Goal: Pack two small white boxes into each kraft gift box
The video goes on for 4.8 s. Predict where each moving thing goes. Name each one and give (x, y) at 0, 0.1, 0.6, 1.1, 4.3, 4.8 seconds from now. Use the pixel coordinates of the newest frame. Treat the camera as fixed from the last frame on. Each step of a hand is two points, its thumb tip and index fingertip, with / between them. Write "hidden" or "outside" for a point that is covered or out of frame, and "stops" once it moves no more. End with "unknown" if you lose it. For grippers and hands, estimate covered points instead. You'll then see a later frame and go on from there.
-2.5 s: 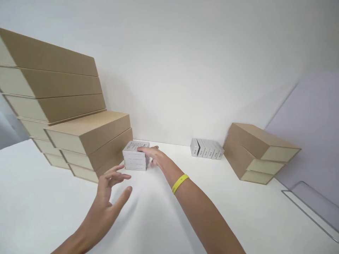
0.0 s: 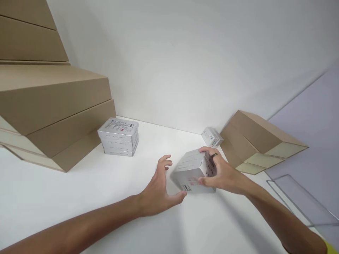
stack of four small white boxes: (194, 171) (190, 176) (200, 198) (202, 202) (156, 125) (156, 125)
kraft gift box: (271, 135) (271, 135) (271, 135) (271, 135) (208, 212) (204, 198)
left hand: (182, 192)/(173, 165) (184, 203)/(175, 160) (182, 237)/(192, 175) (188, 235)/(202, 179) (157, 209)/(151, 212) (158, 214)/(153, 222)
right hand: (198, 179)/(200, 153) (198, 193)/(201, 158) (200, 236)/(205, 182) (194, 235)/(202, 179) unknown

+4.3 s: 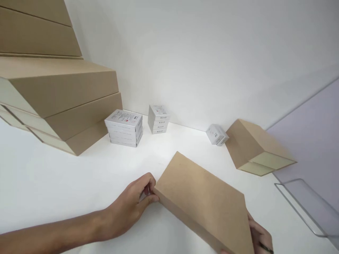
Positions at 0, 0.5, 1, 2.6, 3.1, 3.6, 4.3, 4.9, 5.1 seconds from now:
small white box: (124, 119) (124, 119) (124, 119) (131, 121) (201, 161) (186, 180) stops
small white box: (124, 130) (124, 130) (124, 130) (124, 130) (124, 130) (124, 130) (124, 130) (131, 127) (130, 127)
kraft gift box: (204, 203) (201, 190) (218, 184) (203, 181) (205, 184) (203, 182) stops
left hand: (154, 195)/(149, 197) (156, 201)/(150, 207) (192, 193)/(193, 177) (128, 131)/(131, 118) (203, 160)/(205, 149) (186, 170)/(200, 170) (187, 179)/(185, 181) (126, 143)/(135, 123) (124, 139)/(133, 123)

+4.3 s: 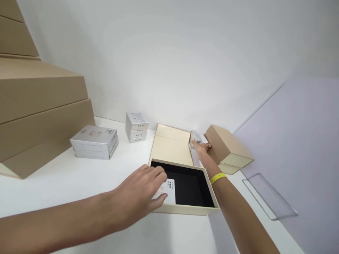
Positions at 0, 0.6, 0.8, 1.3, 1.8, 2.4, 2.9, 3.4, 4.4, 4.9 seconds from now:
small white box: (94, 135) (102, 138) (102, 138) (161, 169) (168, 195) (162, 194) stops
small white box: (95, 148) (95, 148) (95, 148) (95, 148) (95, 148) (98, 147) (170, 158) (196, 201) (194, 195) (194, 195)
small white box: (96, 155) (96, 155) (96, 155) (96, 155) (96, 155) (96, 155) (96, 155) (96, 155) hidden (143, 150)
kraft gift box: (183, 188) (183, 188) (183, 188) (183, 188) (179, 191) stops
left hand: (162, 190)/(161, 192) (95, 157)/(108, 133) (94, 152)/(106, 133) (154, 187)/(168, 157) (172, 223)/(178, 190) (128, 147)/(124, 128) (169, 171)/(169, 153) (195, 207)/(197, 193) unknown
right hand: (195, 139)/(200, 139) (197, 148)/(202, 146) (203, 156)/(207, 155) (210, 209)/(218, 195) (192, 217)/(202, 199) (188, 213)/(200, 196) (192, 211)/(204, 203) unknown

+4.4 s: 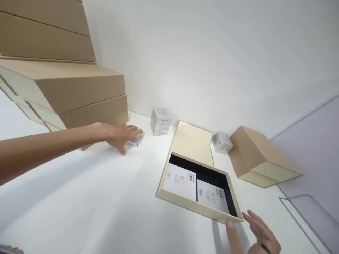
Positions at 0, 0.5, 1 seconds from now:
small white box: hidden (167, 140) (226, 206)

